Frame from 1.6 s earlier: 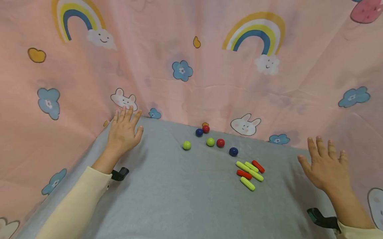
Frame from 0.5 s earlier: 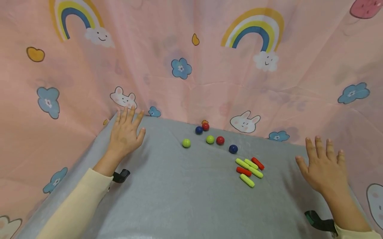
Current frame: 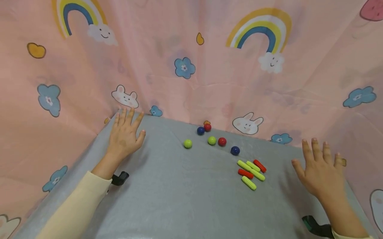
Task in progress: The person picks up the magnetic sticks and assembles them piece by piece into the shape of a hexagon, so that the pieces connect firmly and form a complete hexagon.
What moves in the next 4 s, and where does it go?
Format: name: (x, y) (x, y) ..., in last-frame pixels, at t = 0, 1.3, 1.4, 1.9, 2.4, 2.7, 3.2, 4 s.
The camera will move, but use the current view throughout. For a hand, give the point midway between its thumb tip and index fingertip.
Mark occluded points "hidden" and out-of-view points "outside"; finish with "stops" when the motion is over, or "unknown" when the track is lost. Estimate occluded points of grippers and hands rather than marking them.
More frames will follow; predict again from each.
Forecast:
green magnetic ball: (188, 143) (188, 143) (188, 143) (188, 143) (188, 144) (185, 149) (183, 160) (186, 165)
yellow-green magnetic stick: (249, 183) (249, 183) (249, 183) (248, 182) (244, 181) (236, 178) (220, 172) (200, 167)
left hand: (150, 121) (192, 135) (193, 137) (196, 142) (195, 145) (193, 150) (192, 161) (194, 167)
right hand: (301, 149) (255, 180) (254, 182) (254, 184) (250, 183) (242, 179) (226, 173) (207, 167)

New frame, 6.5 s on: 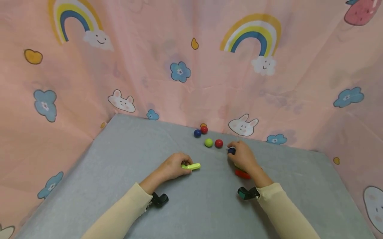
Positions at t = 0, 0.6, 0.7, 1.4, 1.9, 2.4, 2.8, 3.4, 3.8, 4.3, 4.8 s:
green magnetic ball: (184, 167) (184, 167) (184, 167) (184, 167) (184, 168) (183, 172) (183, 175) (182, 180) (182, 182) stops
blue magnetic ball: (232, 151) (226, 156) (224, 158) (210, 165) (207, 167) (206, 169) (206, 169) (200, 165) (199, 165) stops
red magnetic stick: (242, 175) (242, 175) (242, 175) (242, 175) (242, 175) (242, 175) (242, 175) (240, 173) (231, 172) (213, 165) (208, 165)
left hand: (198, 168) (198, 169) (198, 169) (198, 169) (199, 170) (202, 171) (205, 171) (201, 167) stops
right hand: (234, 150) (227, 156) (225, 157) (211, 166) (207, 167) (217, 168) (236, 170) (244, 173) (234, 172) (215, 165) (210, 165)

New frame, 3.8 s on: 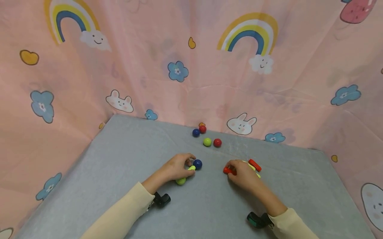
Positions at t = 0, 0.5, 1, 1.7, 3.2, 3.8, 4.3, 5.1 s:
yellow-green magnetic stick: (191, 169) (190, 170) (190, 170) (185, 175) (184, 177) stops
blue magnetic ball: (197, 164) (196, 163) (195, 164) (193, 162) (185, 161) stops
red magnetic stick: (229, 171) (211, 164) (206, 164) (204, 162) (192, 159) (194, 159) (195, 161) (196, 163)
red magnetic ball: (217, 143) (217, 143) (217, 143) (217, 143) (217, 143) (216, 148) (208, 157) (207, 162)
right hand: (233, 170) (213, 165) (209, 164) (210, 163) (222, 141) (219, 147) (211, 156) (210, 161)

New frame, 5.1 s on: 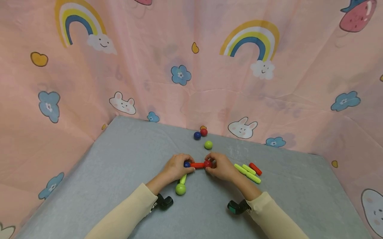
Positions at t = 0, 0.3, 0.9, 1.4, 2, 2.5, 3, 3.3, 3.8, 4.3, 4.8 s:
green magnetic ball: (181, 189) (179, 189) (178, 189) (178, 189) (177, 191) (177, 191) (177, 191) (177, 191) (177, 191) (182, 196) (187, 199)
red magnetic stick: (197, 165) (197, 166) (197, 167) (196, 166) (194, 165) (193, 165) (193, 165) (193, 165) (193, 166) (191, 166) (189, 167)
red magnetic ball: (208, 165) (208, 165) (208, 167) (207, 167) (204, 164) (203, 165) (203, 165) (204, 165) (204, 164) (202, 163) (197, 162)
yellow-green magnetic stick: (241, 169) (241, 169) (239, 168) (238, 167) (234, 168) (233, 164) (224, 165) (217, 168) (212, 170) (212, 168) (208, 165)
right hand: (210, 164) (211, 165) (222, 166) (245, 167) (240, 169) (238, 165) (229, 166) (221, 169) (216, 171) (219, 169) (215, 166)

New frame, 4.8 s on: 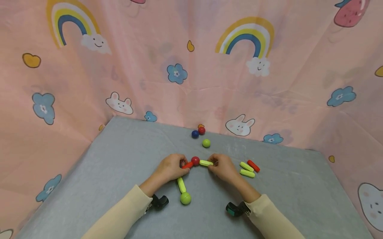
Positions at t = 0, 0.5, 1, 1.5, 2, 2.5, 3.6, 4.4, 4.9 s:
blue magnetic ball: hidden (176, 176) (175, 176) (175, 176) (174, 176) (175, 176) (175, 176) (172, 179) (170, 181)
red magnetic ball: (195, 161) (192, 160) (190, 159) (189, 158) (189, 158) (189, 158) (189, 158) (190, 159) (185, 159)
yellow-green magnetic stick: (206, 163) (202, 162) (200, 160) (200, 160) (200, 160) (199, 160) (200, 161) (200, 162) (193, 161)
green magnetic ball: (206, 143) (206, 143) (206, 143) (206, 143) (207, 142) (208, 148) (210, 162) (210, 165) (204, 162)
left hand: (194, 167) (199, 159) (200, 160) (199, 159) (199, 160) (199, 160) (199, 160) (202, 161) (196, 161)
right hand: (213, 164) (212, 162) (210, 158) (214, 145) (211, 142) (212, 147) (213, 162) (221, 164) (244, 169)

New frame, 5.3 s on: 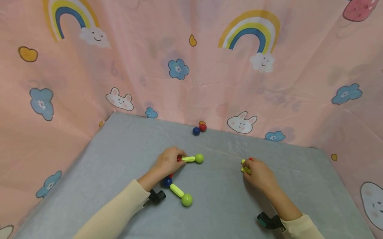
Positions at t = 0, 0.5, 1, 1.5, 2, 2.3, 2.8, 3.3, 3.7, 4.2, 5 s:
green magnetic ball: (187, 200) (193, 199) (200, 197) (206, 197) (206, 197) (206, 198) (206, 197) stops
yellow-green magnetic stick: (177, 191) (181, 192) (188, 192) (192, 194) stops
blue magnetic ball: (167, 182) (169, 186) (175, 188) (179, 191) (180, 192) (179, 192) stops
red magnetic stick: (171, 175) (172, 176) (175, 178) (178, 179) (178, 179) (178, 179) (178, 179) (177, 179) (177, 179) (175, 182) (175, 183)
green magnetic ball: (199, 158) (194, 155) (193, 154) (194, 154) (194, 154) (194, 154) (193, 154) (192, 153) (190, 153) (186, 154) (186, 154)
yellow-green magnetic stick: (245, 171) (245, 171) (238, 170) (226, 166) (212, 161) (205, 159) (202, 157) (202, 157) (199, 156) stops
left hand: (191, 160) (188, 159) (189, 160) (191, 160) (198, 155) (199, 154) (198, 154) (200, 153) (199, 153) (195, 154) (195, 154)
right hand: (249, 170) (250, 169) (243, 169) (229, 165) (216, 161) (208, 159) (206, 158) (207, 158) (208, 152) (206, 134) (198, 132)

